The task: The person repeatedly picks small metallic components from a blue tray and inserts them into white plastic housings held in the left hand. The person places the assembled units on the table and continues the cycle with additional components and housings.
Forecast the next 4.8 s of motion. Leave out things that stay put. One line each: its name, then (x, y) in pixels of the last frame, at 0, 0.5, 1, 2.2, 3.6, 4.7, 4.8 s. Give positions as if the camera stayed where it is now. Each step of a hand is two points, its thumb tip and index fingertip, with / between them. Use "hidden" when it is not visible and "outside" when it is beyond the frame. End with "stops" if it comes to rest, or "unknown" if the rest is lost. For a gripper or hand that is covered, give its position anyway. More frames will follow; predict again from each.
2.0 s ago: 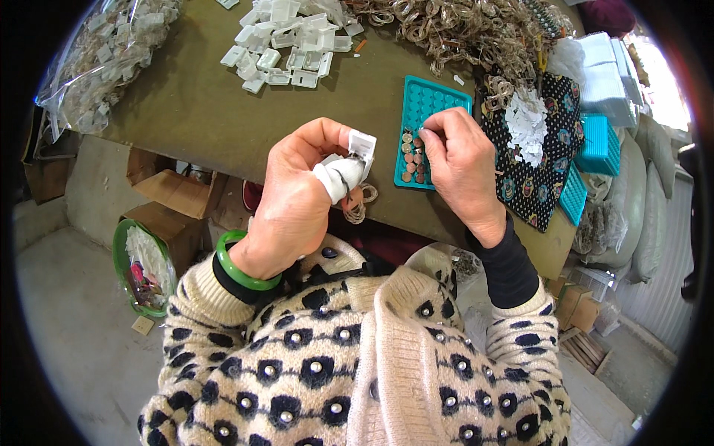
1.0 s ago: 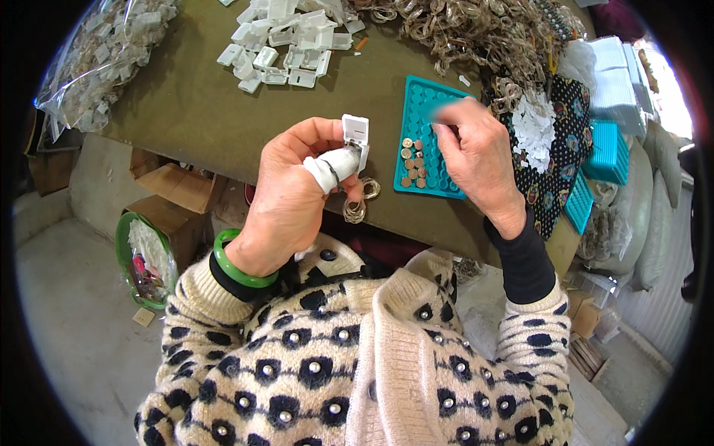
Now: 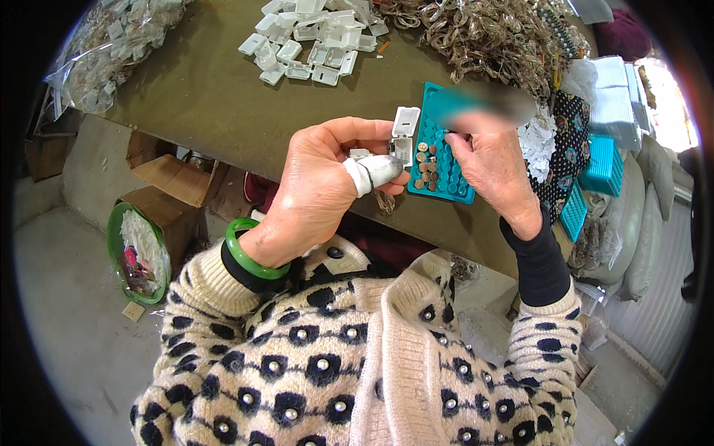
white plastic housing with hinged lid and wire: (404, 136) (414, 145) (423, 149) (416, 133) (427, 155) (409, 170) (408, 169)
small silver button battery: hidden (417, 152) (426, 158) (442, 143) hidden hidden hidden
left hand: (394, 159)/(398, 129) (408, 163)/(408, 139) (414, 169)/(416, 142) (386, 138)/(406, 119) (402, 157)/(417, 138) (383, 155)/(400, 154) (382, 155)/(390, 161)
right hand: (453, 135)/(453, 129) (422, 156)/(428, 147) (431, 163)/(435, 155) (445, 146)/(454, 138) (453, 136)/(455, 105) (395, 170)/(413, 147) (394, 173)/(413, 149)

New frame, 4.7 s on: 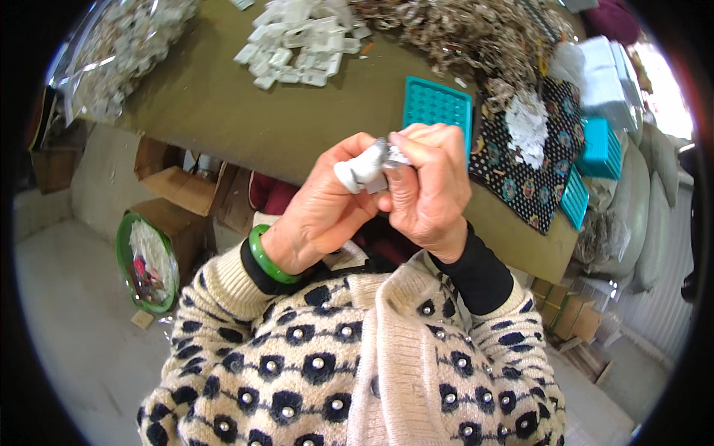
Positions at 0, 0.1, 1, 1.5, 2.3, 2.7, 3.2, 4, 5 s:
white plastic housing with hinged lid and wire: (393, 157) (392, 157) (395, 166) (399, 167) (401, 159) (395, 156) (409, 161) (377, 158) hidden
small white plastic tab: hidden hidden (504, 148) (482, 149) (416, 156) (407, 157) (414, 152) hidden hidden
coiled clear wire with small circuit board: (498, 94) (498, 94) (498, 94) (498, 94) (498, 94) (498, 94) (498, 94) (498, 92) (444, 65)
left hand: (367, 145)/(384, 144) (367, 146)/(375, 151) (361, 153)/(386, 140) (365, 153)/(395, 140) (373, 145)/(396, 133) (362, 141)/(389, 130) (389, 152)/(400, 136) (367, 132)/(382, 124) (372, 129)/(390, 123)
right hand: (379, 158)/(393, 134) (379, 161)/(393, 136) (504, 153)/(507, 144) (508, 152)/(508, 150) (420, 157)/(427, 153) (409, 158)/(418, 155) (421, 156)/(419, 153) (508, 85)/(515, 85) (480, 49)/(487, 49)

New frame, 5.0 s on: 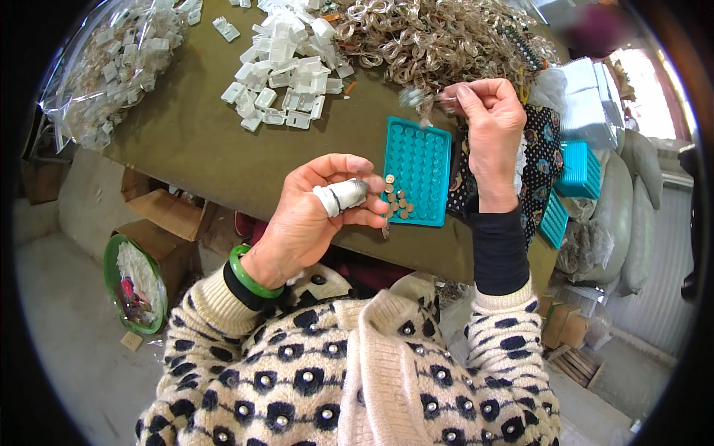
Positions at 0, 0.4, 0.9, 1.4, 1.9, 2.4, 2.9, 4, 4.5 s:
white plastic housing with hinged lid and wire: hidden hidden hidden (315, 151) hidden hidden hidden (233, 141) hidden
coiled clear wire with small circuit board: (424, 103) (393, 116) (375, 146) (360, 141) (360, 138) (377, 141) (392, 157) (217, 74) (397, 122)
coiled clear wire with small circuit board: (442, 101) (435, 112) (411, 155) (374, 142) (372, 142) (386, 147) (402, 161) (505, 119) hidden
left hand: (353, 174)/(371, 165) (350, 152)/(363, 137) (349, 140)/(361, 122) (360, 151)/(348, 125) (353, 144)/(348, 128) (371, 151)/(366, 141) (382, 177)/(382, 165) (227, 92)/(247, 72) (382, 143)/(381, 131)
right hand: (459, 85)/(466, 85) (470, 95)/(464, 96) (428, 142)/(423, 133) (381, 156)/(385, 151) (373, 152)/(379, 135) (384, 158)/(384, 155) (407, 175)/(413, 165) (526, 127)/(532, 126) (427, 146)/(435, 122)

